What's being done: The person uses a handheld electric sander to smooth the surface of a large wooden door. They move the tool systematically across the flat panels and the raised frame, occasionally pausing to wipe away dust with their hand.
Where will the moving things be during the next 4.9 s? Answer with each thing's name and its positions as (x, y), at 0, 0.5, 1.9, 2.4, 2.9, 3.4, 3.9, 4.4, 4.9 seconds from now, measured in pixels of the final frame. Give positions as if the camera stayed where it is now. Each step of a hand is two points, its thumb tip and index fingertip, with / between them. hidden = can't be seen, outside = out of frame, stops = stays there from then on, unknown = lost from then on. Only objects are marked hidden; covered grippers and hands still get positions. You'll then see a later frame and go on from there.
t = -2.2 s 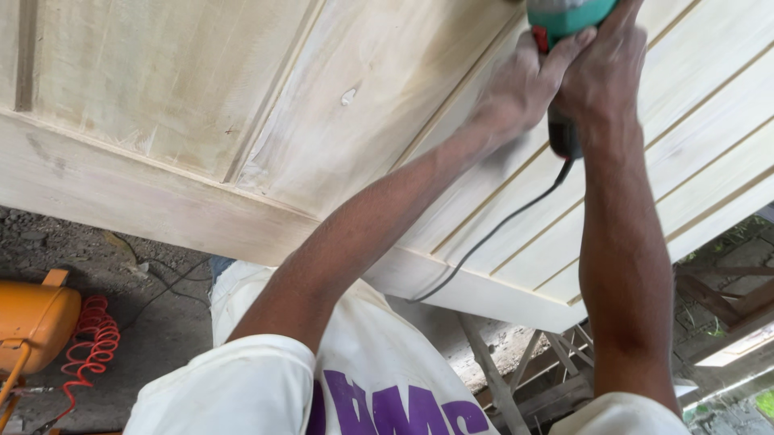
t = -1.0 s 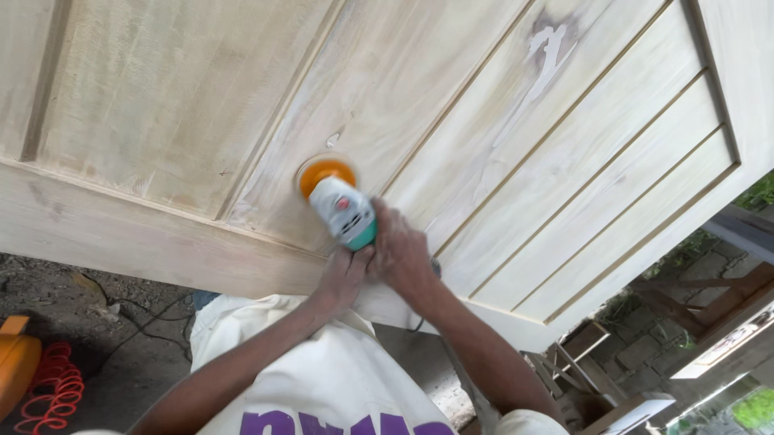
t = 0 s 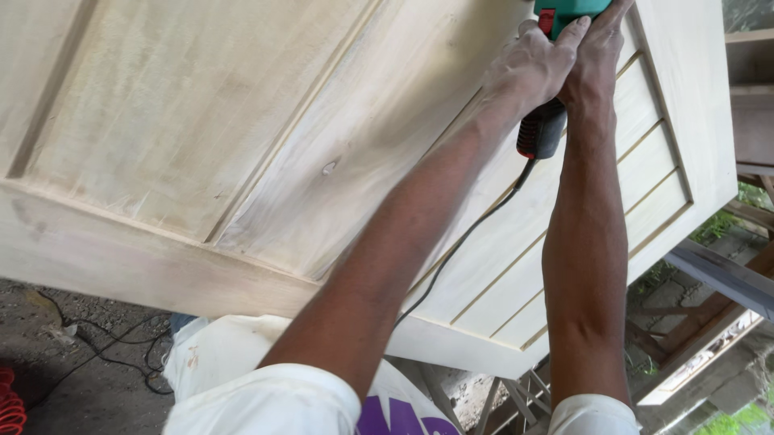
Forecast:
teal electric sander with orange disc: (571, 12) (433, 138) (409, 128) (484, 38) outside (376, 163) (323, 229) (465, 93) outside
left hand: (585, 19)/(536, 37) (431, 165)/(419, 148) (409, 152)/(398, 145) (490, 61)/(467, 65) outside/(535, 40) (379, 191)/(371, 165) (336, 247)/(344, 232) (464, 122)/(444, 116) outside/(538, 12)
right hand: (561, 31)/outside (404, 148)/(460, 114) (389, 141)/(431, 99) (469, 51)/(514, 8) (524, 1)/outside (368, 177)/(406, 132) (339, 236)/(346, 192) (442, 112)/(498, 72) outside

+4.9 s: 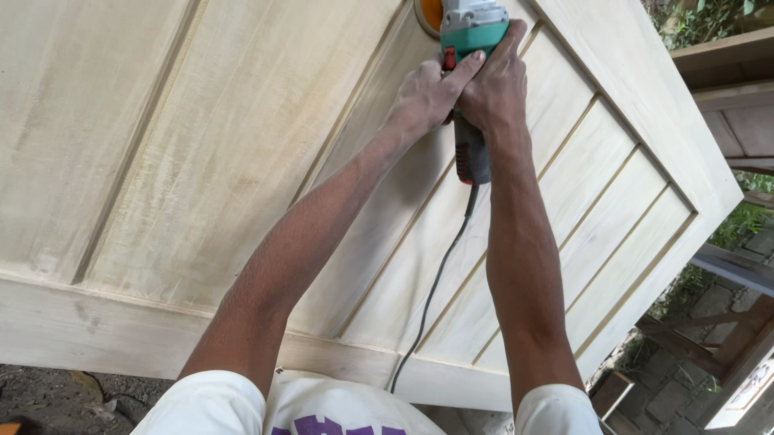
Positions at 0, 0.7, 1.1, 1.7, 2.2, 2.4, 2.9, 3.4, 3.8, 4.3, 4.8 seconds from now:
teal electric sander with orange disc: (473, 39) (532, 72) (497, 26) (532, 78) (482, 157) (518, 127) (508, 132) (524, 114) (546, 97) (554, 118) (561, 124)
left hand: (477, 61)/(458, 91) (541, 87)/(509, 111) (516, 39)/(478, 64) (544, 95)/(504, 114) (497, 178)/(468, 185) (524, 150)/(488, 167) (521, 153)/(491, 147) (533, 138)/(501, 135) (556, 124)/(522, 120) (560, 143)/(522, 158) (561, 146)/(519, 165)
right hand: (449, 56)/(499, 29) (509, 82)/(559, 66) (483, 37)/(530, 25) (513, 91)/(569, 71) (477, 166)/(519, 140) (494, 143)/(547, 119) (494, 144)/(542, 117) (504, 128)/(558, 105) (521, 114)/(575, 94) (526, 136)/(582, 115) (536, 136)/(587, 125)

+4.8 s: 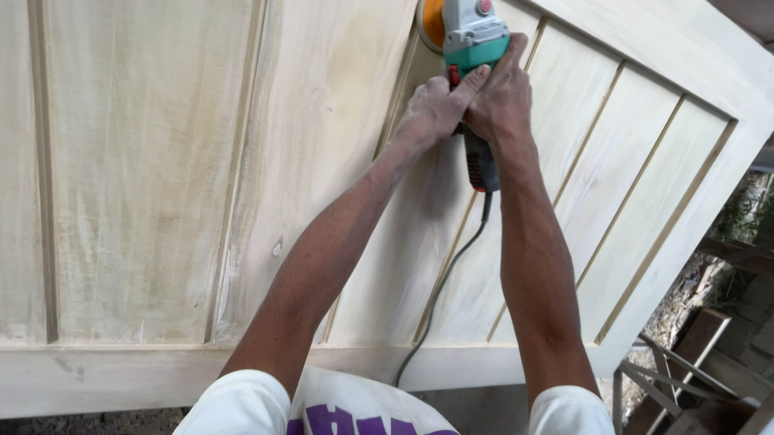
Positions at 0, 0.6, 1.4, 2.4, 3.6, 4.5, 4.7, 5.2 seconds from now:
teal electric sander with orange disc: (476, 53) (477, 52) (405, 111) (423, 41) (368, 250) (389, 49) (357, 80) (393, 38)
left hand: (479, 74)/(458, 109) (480, 69)/(459, 106) (410, 132)/(400, 140) (430, 58)/(424, 89) (376, 267)/(376, 254) (396, 58)/(393, 78) (365, 82)/(376, 100) (402, 40)/(401, 74)
right hand: (457, 73)/(501, 44) (462, 72)/(504, 46) (390, 130)/(428, 95) (409, 65)/(447, 27) (377, 261)/(382, 222) (384, 68)/(412, 27) (355, 86)/(377, 45) (383, 41)/(413, 14)

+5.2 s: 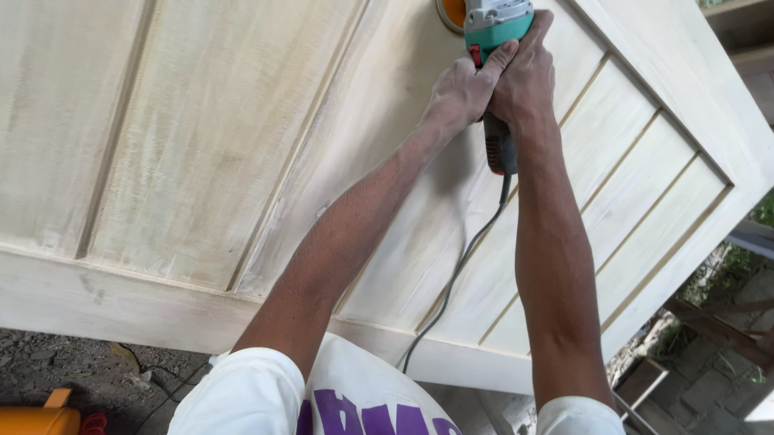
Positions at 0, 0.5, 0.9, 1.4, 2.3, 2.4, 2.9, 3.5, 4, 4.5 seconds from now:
teal electric sander with orange disc: (497, 34) (489, 2) outside (435, 75) (456, 0) outside (512, 1) (443, 46) (342, 264) (339, 230)
left hand: (514, 42)/(484, 74) (508, 9)/(480, 54) outside/(465, 35) (449, 90)/(438, 111) (471, 2)/(452, 40) outside/(453, 31) (525, 15)/(497, 60) (451, 68)/(440, 85) (355, 276)/(359, 270) (356, 243)/(362, 236)
right hand: (486, 35)/(528, 14) (484, 11)/(520, 1) outside (426, 89)/(465, 58) (449, 19)/outside (445, 3)/(466, 5) (494, 16)/outside (440, 66)/(479, 25) (360, 273)/(359, 232) (358, 240)/(351, 195)

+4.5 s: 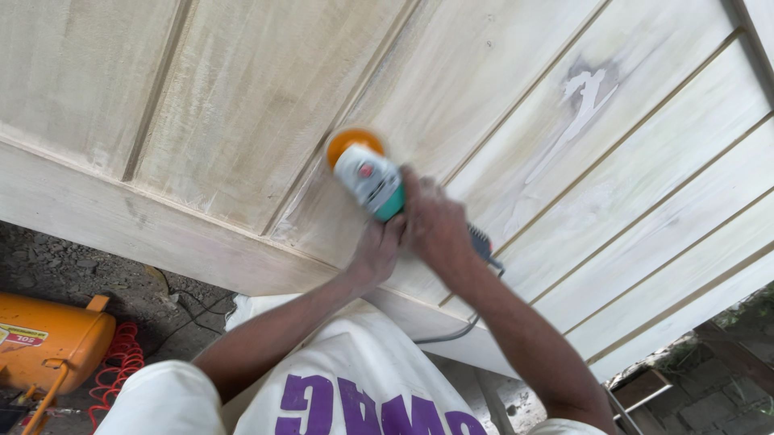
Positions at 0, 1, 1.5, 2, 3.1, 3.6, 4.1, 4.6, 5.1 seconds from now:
teal electric sander with orange disc: (386, 201) (409, 172) (379, 245) (534, 110) (566, 15) (605, 23) (558, 5) (560, 98) (395, 239)
left hand: (400, 217)/(406, 211) (411, 195)/(413, 184) (388, 260)/(392, 252) (536, 130)/(515, 123) (592, 11)/(564, 28) (610, 40)/(580, 46) (575, 20)/(550, 29) (569, 114)/(553, 108) (394, 256)/(390, 237)
right hand: (405, 215)/(410, 165) (412, 190)/(438, 151) (389, 261)/(402, 224) (529, 124)/(566, 92) (566, 21)/(601, 11) (577, 38)/(635, 12) (555, 21)/(596, 6) (544, 114)/(593, 87) (385, 250)/(418, 223)

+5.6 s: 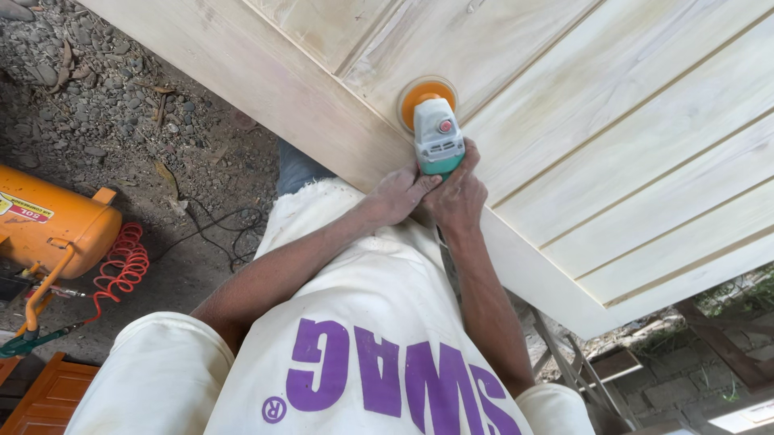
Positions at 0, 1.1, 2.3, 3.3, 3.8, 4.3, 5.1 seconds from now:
teal electric sander with orange disc: (441, 158) (426, 145) (547, 61) (487, 114) (520, 66) (563, 57) outside
left hand: (437, 175)/(426, 166) (426, 163)/(420, 156) (543, 80)/(514, 89) (490, 170)/(461, 128) (480, 189)/(448, 97) (475, 150)/(441, 25) (490, 141)/(446, 5)
right hand: (425, 168)/(469, 138) (424, 159)/(460, 126) (536, 72)/(583, 42) (457, 138)/(505, 101) (546, 105)/(504, 45) (607, 97)/(534, 12) (581, 124)/(518, 7)

